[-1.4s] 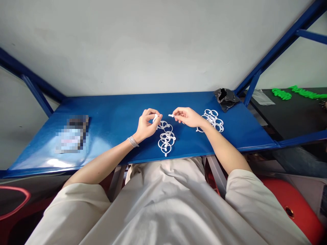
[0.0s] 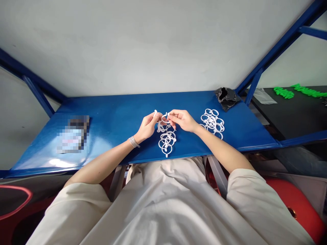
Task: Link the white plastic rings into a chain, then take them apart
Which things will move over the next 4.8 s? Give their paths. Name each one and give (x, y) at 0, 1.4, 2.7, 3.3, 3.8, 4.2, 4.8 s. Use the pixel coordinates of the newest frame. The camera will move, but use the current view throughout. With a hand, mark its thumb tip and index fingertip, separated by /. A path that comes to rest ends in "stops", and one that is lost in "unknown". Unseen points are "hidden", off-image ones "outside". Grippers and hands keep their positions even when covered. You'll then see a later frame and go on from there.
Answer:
white plastic ring: (166, 118) (165, 118) (161, 125) (157, 121) (159, 118) (160, 123) (160, 127)
white plastic ring: (201, 127) (201, 127) (201, 127) (186, 127) (177, 121) (170, 122) (168, 125)
left hand: (160, 113)/(163, 120) (168, 126)/(166, 115) (168, 125)/(161, 129) (164, 118)/(162, 127) (166, 119)/(164, 123) (168, 124)/(166, 126) (171, 130)/(163, 134)
right hand: (166, 116)/(168, 121) (167, 118)/(169, 121) (200, 123)/(198, 121) (187, 124)/(183, 125) (175, 120)/(174, 121) (168, 124)/(167, 123) (165, 128)/(166, 132)

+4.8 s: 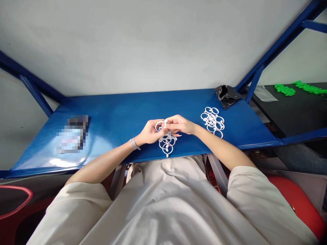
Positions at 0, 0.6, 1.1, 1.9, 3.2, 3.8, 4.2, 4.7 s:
white plastic ring: (160, 126) (159, 118) hidden hidden hidden hidden hidden hidden
white plastic ring: (168, 124) (168, 119) (168, 119) (165, 117) (164, 128) (163, 130) (162, 124) (161, 123)
left hand: (171, 129)/(163, 133) (168, 120)/(164, 119) (166, 120)/(164, 115) (168, 123)/(163, 114) (170, 136)/(169, 121) (167, 138)/(165, 124) (168, 129)/(167, 116) (168, 124)/(164, 119)
right hand: (164, 126)/(166, 130) (165, 117)/(171, 122) (164, 114)/(170, 121) (165, 120)/(168, 116) (162, 127)/(161, 128) (161, 126)/(160, 129) (173, 113)/(173, 112) (200, 110)/(200, 109)

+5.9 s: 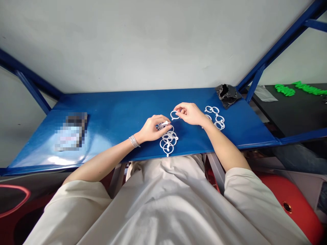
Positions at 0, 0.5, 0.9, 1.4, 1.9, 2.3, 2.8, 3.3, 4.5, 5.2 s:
chain of white plastic rings: (169, 139) (171, 137) (171, 137) (170, 131) (170, 123) (168, 119) (164, 126) stops
white plastic ring: (175, 115) (181, 109) (179, 117) (178, 107) (180, 102) (182, 99) (168, 112) (171, 107) (167, 126) (164, 118)
left hand: (172, 127)/(170, 127) (176, 149)/(181, 128) (175, 146)/(178, 125) (175, 141)/(174, 113) (169, 132)/(171, 113) (157, 127)/(165, 111) (166, 117)/(163, 116) (161, 111)/(158, 117) (167, 118)/(162, 128) (159, 109)/(161, 116)
right hand: (175, 113)/(174, 112) (180, 110)/(176, 108) (179, 124)/(179, 124) (175, 112)/(178, 115) (177, 104)/(179, 107) (180, 99)/(180, 103) (165, 117)/(165, 117) (174, 105)/(176, 104) (169, 133)/(174, 129) (165, 115)/(168, 122)

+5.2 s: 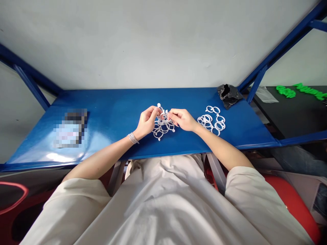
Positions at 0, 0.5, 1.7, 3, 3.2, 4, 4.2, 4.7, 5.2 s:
white plastic ring: (165, 116) (166, 118) (162, 118) (160, 122) (161, 121) (159, 115) (161, 116) (159, 120) (159, 114)
white plastic ring: hidden hidden (201, 121) (201, 121) (202, 121) (169, 120) (169, 116) (171, 119) (168, 118)
left hand: (160, 107)/(161, 115) (162, 111)/(158, 123) (165, 115)/(159, 113) (171, 125)/(162, 124) (170, 122)/(161, 126) (166, 115)/(167, 118) (169, 120)/(166, 121) (169, 122)/(165, 128) (163, 112)/(160, 118)
right hand: (166, 114)/(169, 121) (167, 114)/(173, 122) (164, 120)/(164, 125) (188, 115)/(194, 114) (200, 121)/(205, 119) (167, 122)/(170, 121) (166, 119)/(170, 121) (166, 125)/(168, 127) (167, 118)/(168, 121)

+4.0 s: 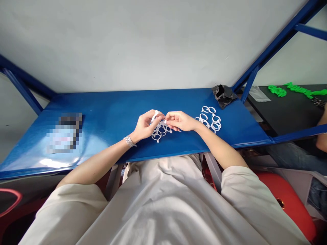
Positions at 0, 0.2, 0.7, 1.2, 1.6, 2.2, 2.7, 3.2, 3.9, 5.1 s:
white plastic ring: (165, 121) (164, 118) (166, 120) (164, 119) (164, 116) (163, 118) (163, 121) (157, 122) (153, 119) hidden
white plastic ring: hidden hidden hidden hidden hidden (204, 117) (204, 117) (199, 113) (193, 110) (168, 124)
left hand: (162, 116)/(163, 119) (165, 121)/(163, 122) (164, 123)/(161, 129) (159, 114)/(157, 120) (165, 124)/(164, 117) (167, 126)/(163, 113) (166, 128)/(166, 120) (165, 124)/(158, 121) (163, 116)/(157, 127) (169, 130)/(160, 134)
right hand: (163, 124)/(167, 123) (162, 120)/(166, 122) (162, 127)/(165, 128) (163, 119)/(165, 122) (164, 113)/(167, 117) (164, 120)/(166, 121) (165, 120)/(169, 122) (188, 117)/(188, 114) (193, 108)/(194, 106) (168, 127)/(175, 130)

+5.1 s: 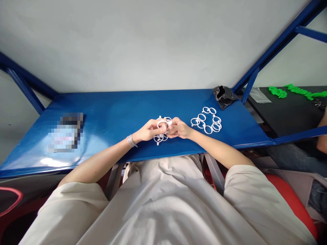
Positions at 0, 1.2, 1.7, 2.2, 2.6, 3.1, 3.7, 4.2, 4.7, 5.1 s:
white plastic ring: (169, 125) (166, 112) (170, 109) (165, 117) (165, 119) (165, 124) (161, 121) hidden hidden hidden
white plastic ring: (195, 122) (195, 122) (195, 122) (195, 122) (195, 122) (195, 122) (195, 121) (178, 116) (173, 120) (174, 118)
left hand: (170, 130)/(161, 134) (164, 118)/(163, 122) (167, 122)/(164, 123) (168, 128)/(165, 109) (168, 126)/(167, 116) (168, 131)/(168, 123) (165, 125)/(164, 118) (164, 123)/(162, 110) (160, 115)/(162, 115) (153, 114)/(149, 117)
right hand: (169, 127)/(176, 131) (170, 112)/(171, 117) (171, 114)/(171, 115) (164, 126)/(162, 125) (166, 117)/(165, 113) (167, 121)/(168, 122) (190, 119)/(191, 117) (178, 113)/(179, 110) (169, 119)/(172, 116) (171, 118)/(173, 115)

